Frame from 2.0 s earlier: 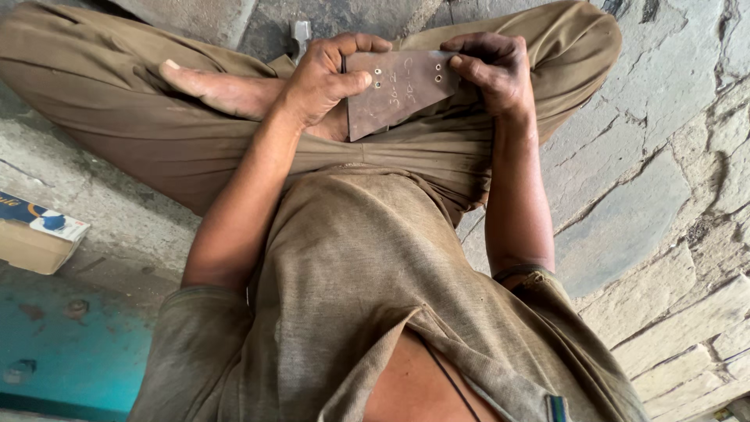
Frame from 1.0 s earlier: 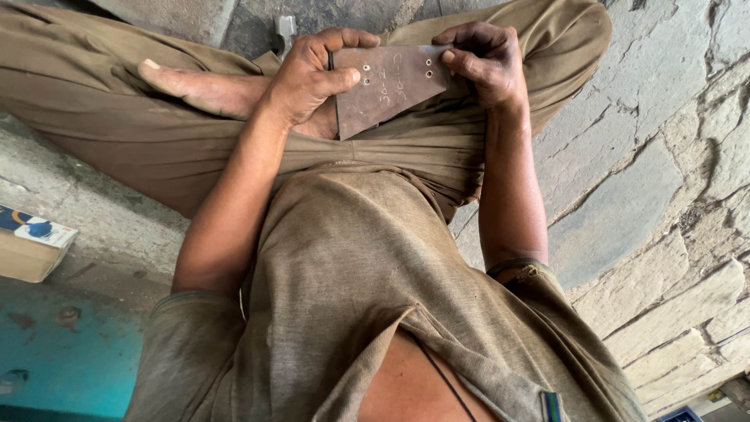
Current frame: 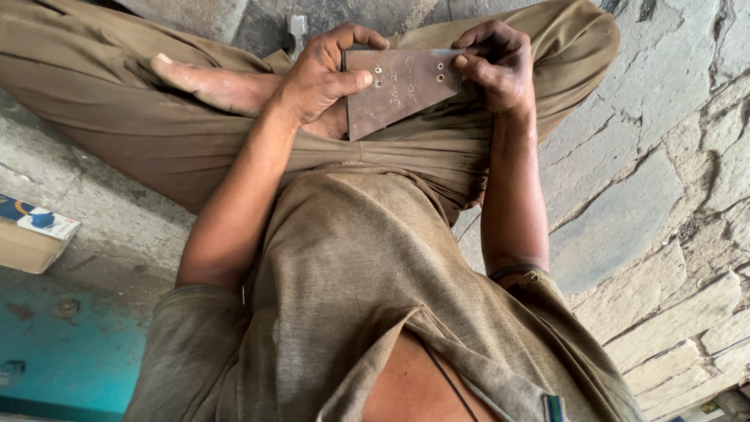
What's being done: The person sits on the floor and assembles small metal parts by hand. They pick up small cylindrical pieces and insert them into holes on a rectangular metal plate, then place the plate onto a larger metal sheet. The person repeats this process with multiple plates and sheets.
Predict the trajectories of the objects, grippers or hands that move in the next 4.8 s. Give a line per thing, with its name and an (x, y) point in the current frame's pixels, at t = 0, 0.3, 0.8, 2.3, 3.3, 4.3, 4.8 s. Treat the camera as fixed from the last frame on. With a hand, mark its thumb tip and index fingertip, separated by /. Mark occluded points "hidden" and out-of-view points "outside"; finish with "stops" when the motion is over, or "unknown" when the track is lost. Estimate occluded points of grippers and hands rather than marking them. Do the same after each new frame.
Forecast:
brown metal template plate with four holes: (397, 88) (394, 88) (398, 72) (393, 51) (386, 66) stops
left hand: (374, 80)/(382, 48) (373, 81)/(387, 48) (372, 69)/(388, 34) (370, 46)/(380, 9) (360, 62)/(369, 24) (359, 54)/(366, 15) (361, 62)/(370, 23)
right hand: (462, 60)/(464, 46) (460, 58)/(462, 47) outside unknown

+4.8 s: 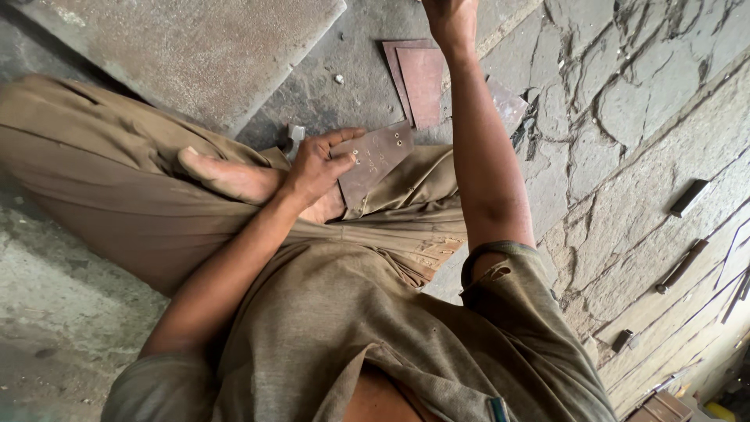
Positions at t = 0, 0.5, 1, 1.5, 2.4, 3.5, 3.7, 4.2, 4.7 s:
brown metal template plate with four holes: (371, 162) (369, 161) (364, 158) (360, 157) (370, 157) (370, 172) (365, 177) (433, 139) (497, 89)
blue-grey metal plate with rusty end: hidden hidden hidden hidden hidden hidden hidden (350, 162) (342, 140)
left hand: (353, 159)/(362, 133) (350, 157)/(359, 132) (347, 154)/(355, 127) (345, 155)/(355, 127) (349, 156)/(358, 128) (349, 164)/(365, 141) (352, 168)/(366, 145) (327, 125)/(348, 139) (324, 127)/(342, 118)

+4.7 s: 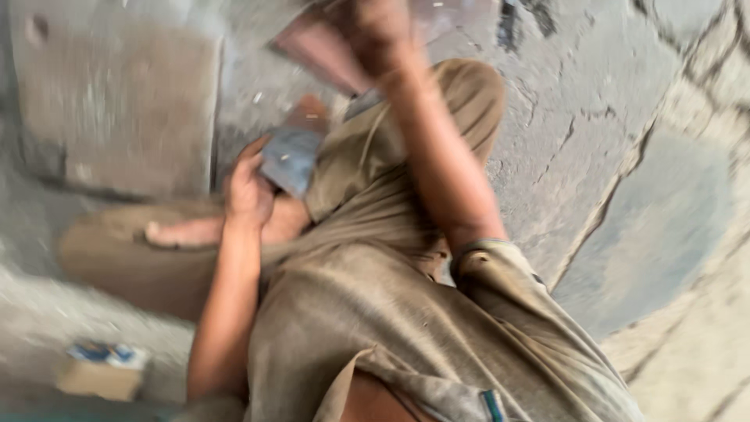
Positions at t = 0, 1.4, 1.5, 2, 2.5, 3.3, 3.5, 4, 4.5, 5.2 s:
brown metal template plate with four holes: (334, 26) outside outside (380, 47) (271, 171) (277, 177) (275, 174) (286, 171) stops
blue-grey metal plate with rusty end: (294, 149) hidden hidden outside outside hidden hidden hidden hidden hidden
plain reddish-brown tapered metal plate: (328, 56) (354, 49) (352, 48) (277, 149) (233, 196) hidden hidden hidden hidden hidden
left hand: (256, 157)/(268, 137) (356, 55)/outside (352, 54)/(309, 11) (254, 158)/(248, 130) (192, 183)/(234, 156) (256, 183)/(247, 157) (249, 185)/(240, 158) (254, 184)/(249, 155) (258, 186)/(253, 158) (256, 186)/(253, 161)

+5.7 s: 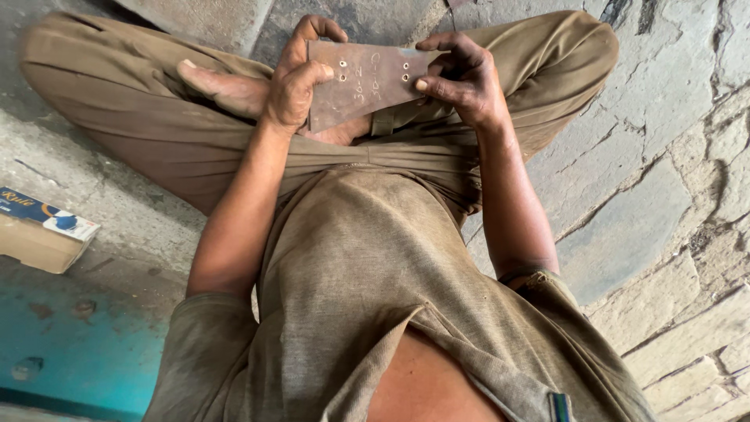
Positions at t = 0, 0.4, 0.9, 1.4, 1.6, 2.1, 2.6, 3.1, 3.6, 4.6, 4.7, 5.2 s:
left hand: (323, 74)/(337, 39) (322, 74)/(327, 37) (329, 78)/(328, 46) (326, 74)/(329, 37) (327, 73)/(331, 38) (323, 75)/(327, 42) (325, 76)/(327, 44) (327, 72)/(330, 32) (344, 77)/(340, 27) (327, 63)/(334, 32) stops

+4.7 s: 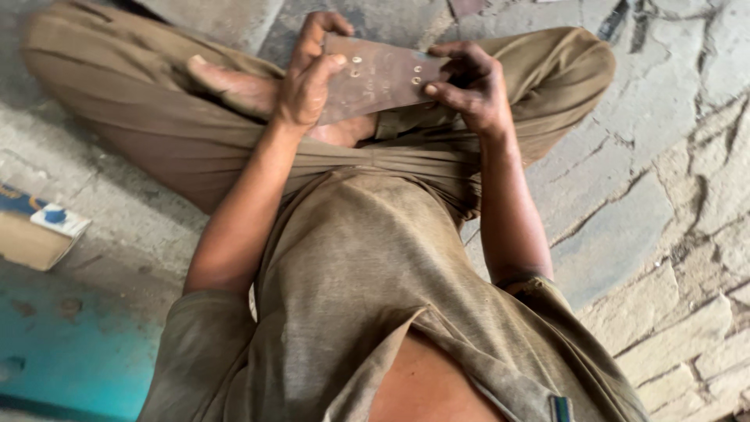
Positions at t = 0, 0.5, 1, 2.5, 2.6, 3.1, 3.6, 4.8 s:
brown metal template plate with four holes: (376, 77) (374, 79) (381, 74) (387, 73) (387, 72) (377, 57) (371, 56) (376, 59)
thin marking stick: hidden hidden hidden outside outside outside (432, 52) hidden
left hand: (339, 64)/(346, 33) (337, 64)/(343, 37) (341, 59)/(346, 33) (350, 57)/(356, 33) (350, 56)/(356, 32) (339, 47)/(339, 20) stops
right hand: (428, 89)/(435, 52) (428, 89)/(434, 52) outside outside outside outside (424, 52)/(422, 42) outside

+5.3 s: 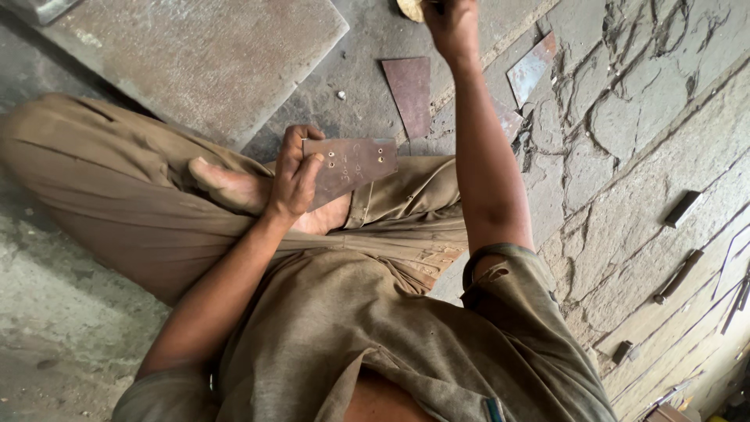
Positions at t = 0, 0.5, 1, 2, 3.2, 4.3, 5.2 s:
brown metal template plate with four holes: (349, 165) (337, 160) (331, 160) (342, 160) (335, 163) (395, 134) (357, 56)
plain reddish-brown tapered metal plate: hidden hidden hidden hidden hidden (327, 167) (546, 144)
left hand: (318, 156)/(318, 137) (311, 152)/(312, 131) (308, 149)/(311, 131) (308, 152)/(310, 131) (307, 150)/(312, 130) (274, 128)/(311, 129) (547, 99)/(545, 107)
right hand: outside (349, 173)/(345, 164) (338, 172)/(333, 161) (430, 53)/(424, 52) (350, 190)/(347, 130) (405, 177)/(398, 121) (405, 83)/(419, 58)

